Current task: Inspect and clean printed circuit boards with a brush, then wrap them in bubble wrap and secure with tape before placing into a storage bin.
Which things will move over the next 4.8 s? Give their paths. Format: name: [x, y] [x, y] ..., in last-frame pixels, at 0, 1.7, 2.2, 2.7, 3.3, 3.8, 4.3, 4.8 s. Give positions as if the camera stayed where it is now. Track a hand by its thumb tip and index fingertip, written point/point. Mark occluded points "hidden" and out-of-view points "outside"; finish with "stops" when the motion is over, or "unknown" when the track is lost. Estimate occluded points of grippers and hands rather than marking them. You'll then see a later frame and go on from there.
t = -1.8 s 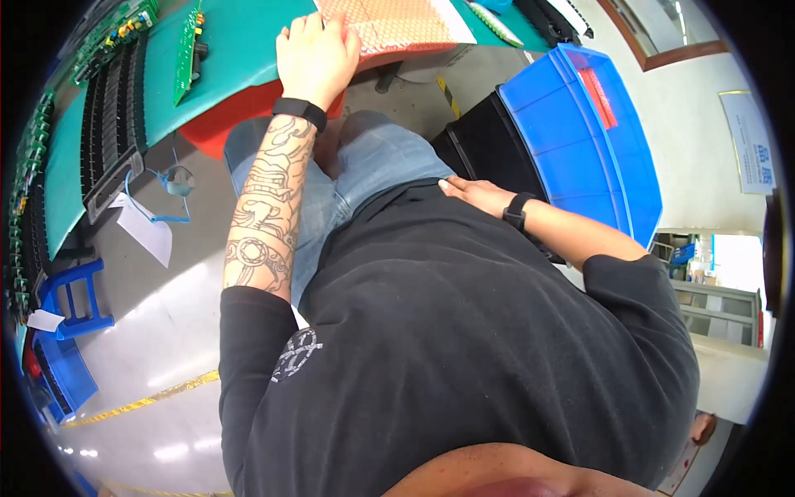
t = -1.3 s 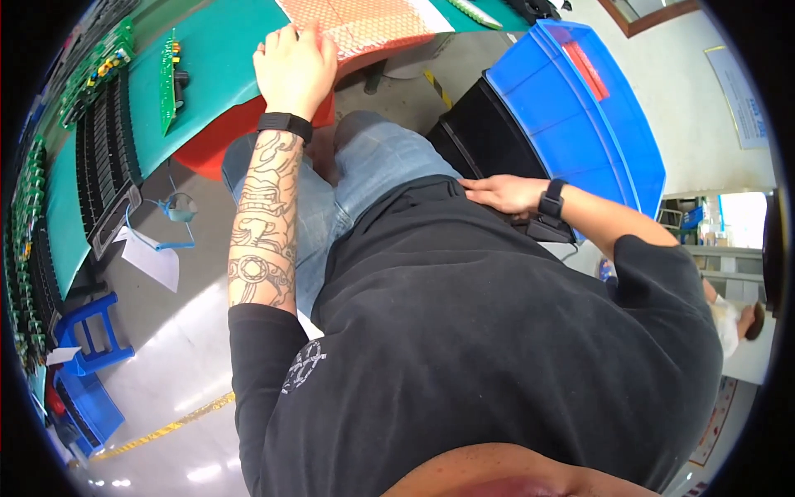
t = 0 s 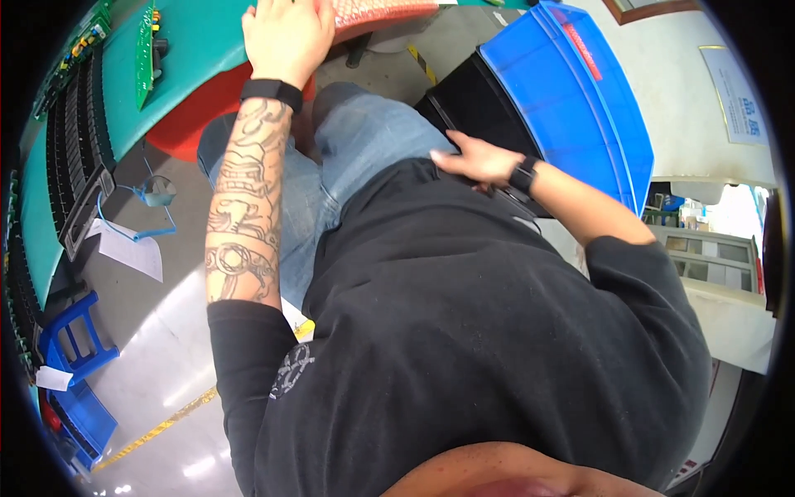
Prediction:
green circuit board: [148, 55] outside outside outside outside outside outside outside
right hand: [435, 158]/[453, 135] outside outside outside outside outside outside outside

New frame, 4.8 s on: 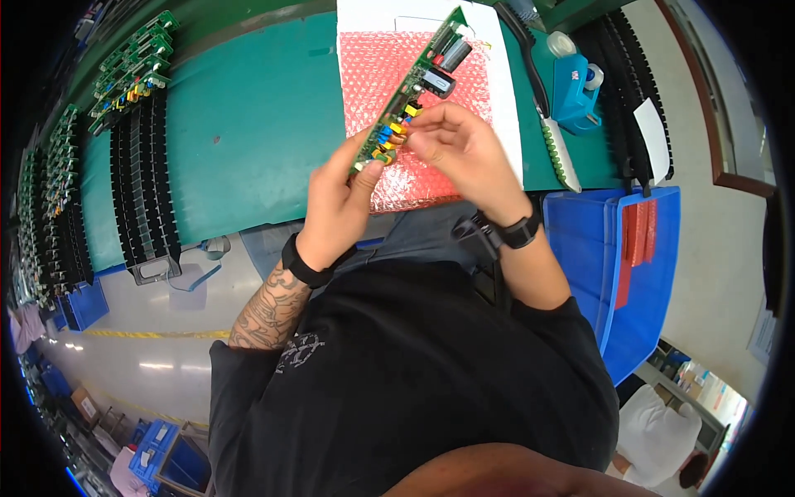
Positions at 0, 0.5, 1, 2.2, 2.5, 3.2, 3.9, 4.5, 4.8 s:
green circuit board: [411, 92] [411, 133] [503, 51] [446, 29] [454, 40] [505, 19] [465, 75] [390, 107] [389, 101]
left hand: [385, 167]/[380, 128] [348, 132]/[370, 124] [381, 187]/[389, 164] [380, 189]/[392, 163] [380, 189]/[393, 162] [372, 194]/[383, 171] [380, 196]/[391, 164] [330, 70]/[340, 35] [352, 62]/[352, 22]
right hand: [411, 150]/[415, 118] [478, 126]/[446, 79] [572, 110]/[480, 84] [577, 120]/[421, 161] [580, 131]/[428, 146] [608, 114]/[418, 125] [545, 149]/[405, 175] [447, 126]/[363, 149] [450, 128]/[363, 160]

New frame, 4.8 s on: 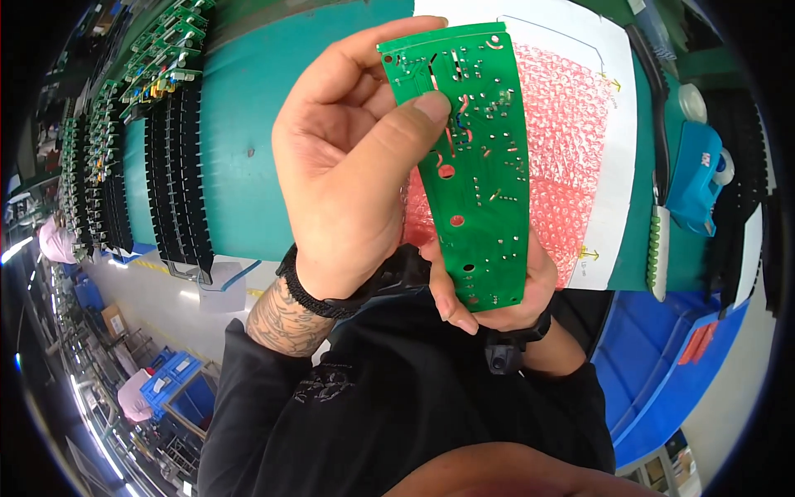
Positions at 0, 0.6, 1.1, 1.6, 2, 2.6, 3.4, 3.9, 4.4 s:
left hand: [413, 103]/[421, 24] [395, 96]/[404, 31] [400, 85]/[416, 36] [404, 92]/[415, 33] [402, 89]/[415, 33] [378, 73]/[413, 27] [303, 117]/[345, 137] [382, 195]/[385, 123] [393, 212]/[384, 126]
right hand: [546, 204]/[422, 228] [545, 207]/[415, 235] [539, 226]/[416, 235] [540, 212]/[413, 233] [541, 208]/[413, 231] [535, 204]/[421, 229] [544, 222]/[419, 245] [537, 196]/[410, 201] [532, 187]/[414, 187]

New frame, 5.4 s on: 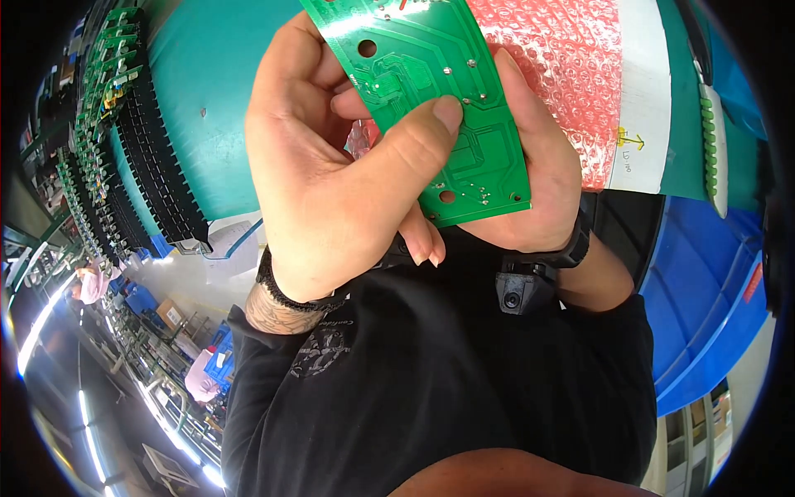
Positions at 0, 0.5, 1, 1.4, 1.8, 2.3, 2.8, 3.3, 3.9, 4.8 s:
green circuit board: [412, 56] [413, 60] [422, 72] [426, 71] [426, 72] [427, 73] [432, 74] [431, 71] [425, 70] [425, 67]
left hand: [451, 97]/[401, 26] [417, 99]/[392, 29] [223, 93]/[284, 76] [279, 106]/[296, 62] [398, 123]/[378, 25] [426, 108]/[384, 33] [426, 120]/[383, 35] [432, 119]/[383, 34] [437, 111]/[380, 29] [423, 122]/[367, 30]
right hand: [519, 49]/[360, 86] [516, 46]/[348, 82] [526, 45]/[350, 82] [522, 42]/[346, 76] [522, 44]/[369, 47] [522, 49]/[378, 48] [524, 43]/[378, 37] [522, 44]/[375, 50] [535, 55]/[374, 56] [527, 57]/[384, 57]

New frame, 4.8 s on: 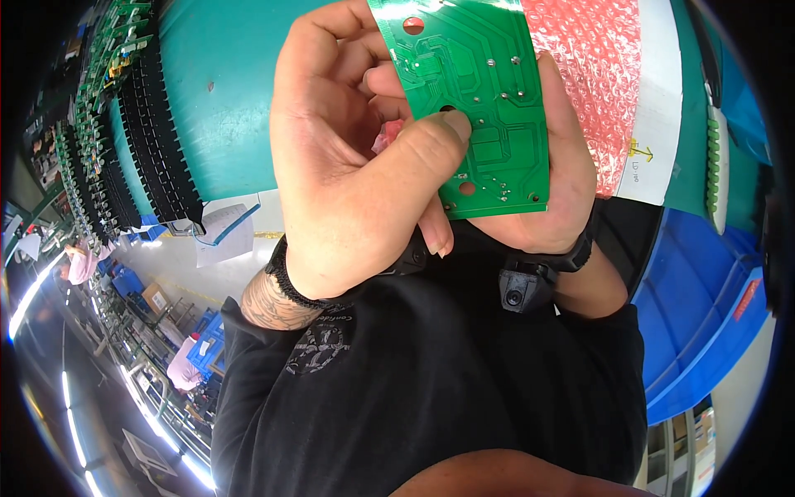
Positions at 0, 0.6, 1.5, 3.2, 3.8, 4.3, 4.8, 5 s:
green circuit board: [460, 56] [479, 43] [447, 39] [494, 7] [503, 15] [496, 13] [564, 66] [559, 70]
pink bubble wrap sheet: [584, 60] [584, 60] [584, 60] [584, 60] [584, 60] [515, 59] [525, 94] [527, 99]
left hand: [457, 108]/[405, 12] [284, 56]/[333, 41] [386, 119]/[388, 42] [450, 131]/[458, 75] outside outside [465, 14]/[474, 1] [474, 41]/[482, 28]
right hand: [553, 61]/[419, 40] [571, 51]/[375, 52] [570, 58]/[391, 45] [573, 54]/outside [571, 57]/outside [568, 51]/[567, 9] [621, 48]/[644, 10] [599, 62]/[599, 18]

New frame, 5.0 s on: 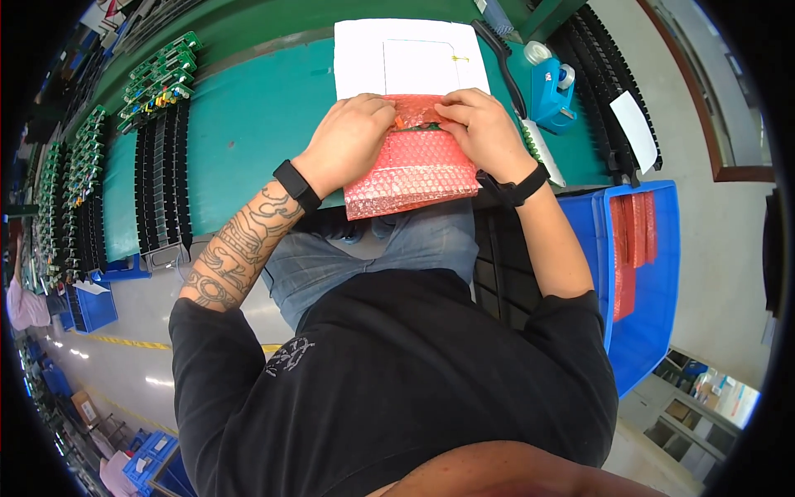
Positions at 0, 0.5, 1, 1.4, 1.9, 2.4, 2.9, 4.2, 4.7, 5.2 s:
green circuit board: [417, 125] [414, 126] [412, 129] [405, 129] [404, 112] [400, 105] stops
pink bubble wrap sheet: [411, 154] [407, 152] [409, 155] [408, 155] [404, 146] [401, 133] stops
green circuit board: [155, 104] [155, 104] [155, 104] [155, 104] [155, 104] [155, 104] [150, 107] [279, 188] [263, 208] [227, 193]
black brush: [502, 62] [502, 62] [502, 62] [502, 62] [502, 62] [502, 62] [502, 62] [502, 62] [504, 32] [237, 229]
left hand: [384, 127]/[387, 120] [385, 123]/[389, 105] [381, 132]/[385, 117] [360, 127]/[362, 109] [348, 120]/[350, 91] [289, 214]/[283, 201] [250, 282]/[242, 271] [227, 160]/[282, 133] [214, 179]/[258, 140] [176, 188]/[187, 143]
right hand: [446, 126]/[441, 103] [441, 124]/[442, 108] [447, 130]/[449, 116] [448, 124]/[447, 113] [457, 125]/[453, 100] [366, 158]/[360, 144] [169, 104]/[172, 92] [530, 125]/[540, 112] [519, 60]/[514, 36] [335, 243]/[296, 207]

